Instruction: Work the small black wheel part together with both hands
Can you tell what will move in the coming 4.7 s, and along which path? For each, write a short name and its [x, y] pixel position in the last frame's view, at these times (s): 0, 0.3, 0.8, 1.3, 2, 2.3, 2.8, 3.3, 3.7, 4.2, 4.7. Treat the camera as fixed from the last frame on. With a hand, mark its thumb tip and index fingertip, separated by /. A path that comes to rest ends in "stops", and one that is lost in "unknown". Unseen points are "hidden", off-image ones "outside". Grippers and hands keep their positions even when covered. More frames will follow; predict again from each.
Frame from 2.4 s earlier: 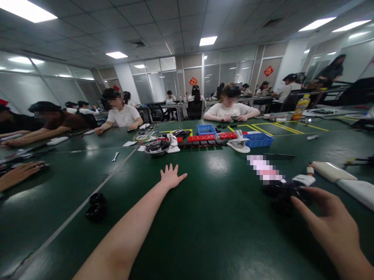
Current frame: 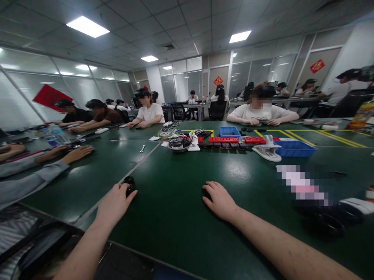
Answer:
small black wheel hub: [126, 194] [125, 195] [176, 211] [195, 195] [216, 178] [215, 178] [212, 178] [215, 179] stops
black wheel tire ring: [209, 194] [208, 193] [208, 191] [214, 184] [220, 176] [220, 177] [217, 178] [220, 178] [220, 176] [218, 179] [219, 180]
left hand: [135, 190]/[130, 189] [132, 195]/[129, 196] [176, 216]/[176, 214] [221, 180]/[220, 177] [219, 183]/[216, 178] [219, 186]/[217, 177] [220, 189]/[220, 179] [221, 189]/[219, 178] [222, 188]/[219, 179] [218, 188]/[219, 181] [219, 190]/[221, 179]
right hand: [204, 197]/[202, 188] [204, 197]/[202, 188] [204, 190]/[202, 185] [218, 170]/[215, 171] [215, 175]/[218, 168] [219, 178]/[215, 172] [224, 179]/[218, 183] [216, 174]/[219, 167] [216, 174]/[220, 172] [220, 181]/[213, 182] [220, 180]/[213, 176]

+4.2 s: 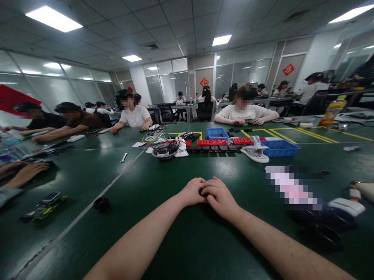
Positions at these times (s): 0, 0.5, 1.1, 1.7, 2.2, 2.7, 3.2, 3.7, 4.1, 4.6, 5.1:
right hand: [210, 194]/[202, 196] [210, 195]/[202, 190] [206, 186]/[211, 186] [210, 196]/[203, 198] [207, 193]/[203, 186] [207, 186]/[206, 180] [210, 190]/[204, 185] [212, 192]/[204, 188] [207, 183]/[210, 184] [207, 186]/[207, 182] [209, 190]/[202, 188]

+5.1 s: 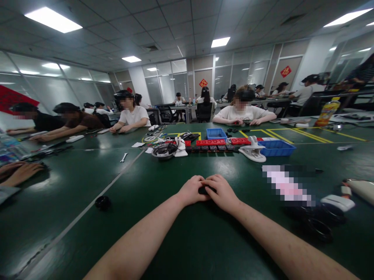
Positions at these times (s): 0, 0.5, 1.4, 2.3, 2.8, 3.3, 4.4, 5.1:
left hand: [209, 198]/[209, 188] [210, 201]/[211, 183] [211, 197]/[208, 190] [211, 206]/[212, 185] [214, 203]/[210, 187] [213, 201]/[208, 190] [215, 207]/[211, 189] [213, 202]/[210, 191]
right hand: [208, 187]/[201, 186] [210, 190]/[203, 189] [206, 185]/[209, 184] [207, 194]/[201, 188] [205, 186]/[206, 183] [206, 185]/[210, 184] [205, 190]/[206, 180] [208, 186]/[208, 185]

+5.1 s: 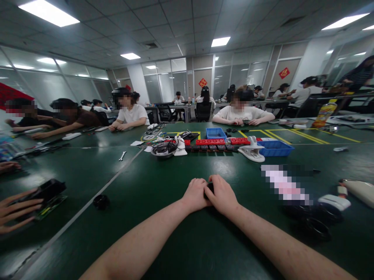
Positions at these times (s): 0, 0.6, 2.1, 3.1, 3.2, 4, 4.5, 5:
right hand: [208, 185]/[208, 184] [209, 193]/[204, 196] [205, 185]/[209, 181] [212, 193]/[202, 197] [213, 193]/[202, 194] [206, 185]/[209, 182] [211, 190]/[204, 188] [207, 192]/[202, 184]

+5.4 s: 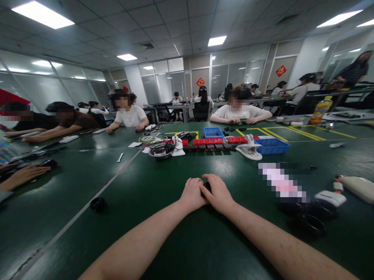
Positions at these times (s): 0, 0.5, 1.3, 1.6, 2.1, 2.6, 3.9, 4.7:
right hand: [203, 185]/[202, 178] [203, 185]/[205, 180] [208, 191]/[201, 198] [203, 188]/[201, 180] [203, 185]/[205, 178] [207, 191]/[200, 190] [203, 185]/[204, 185] [204, 184]/[206, 183]

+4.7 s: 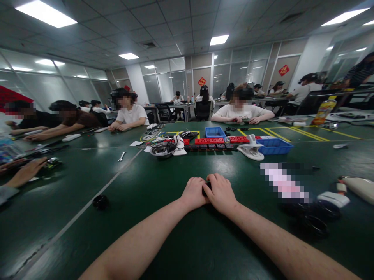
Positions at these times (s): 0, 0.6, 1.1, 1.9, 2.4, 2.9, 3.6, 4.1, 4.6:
left hand: [210, 197]/[207, 190] [207, 202]/[208, 191] [214, 207]/[213, 187] [211, 199]/[207, 189] [207, 202]/[209, 191] [210, 207]/[212, 186] [212, 199]/[209, 188] [210, 197]/[207, 189] [205, 201]/[205, 196]
right hand: [205, 184]/[207, 183] [206, 195]/[200, 196] [204, 187]/[202, 181] [203, 188]/[206, 183] [208, 195]/[203, 198] [205, 191]/[201, 185] [205, 184]/[206, 183] [206, 185]/[207, 184] [209, 196]/[205, 200]

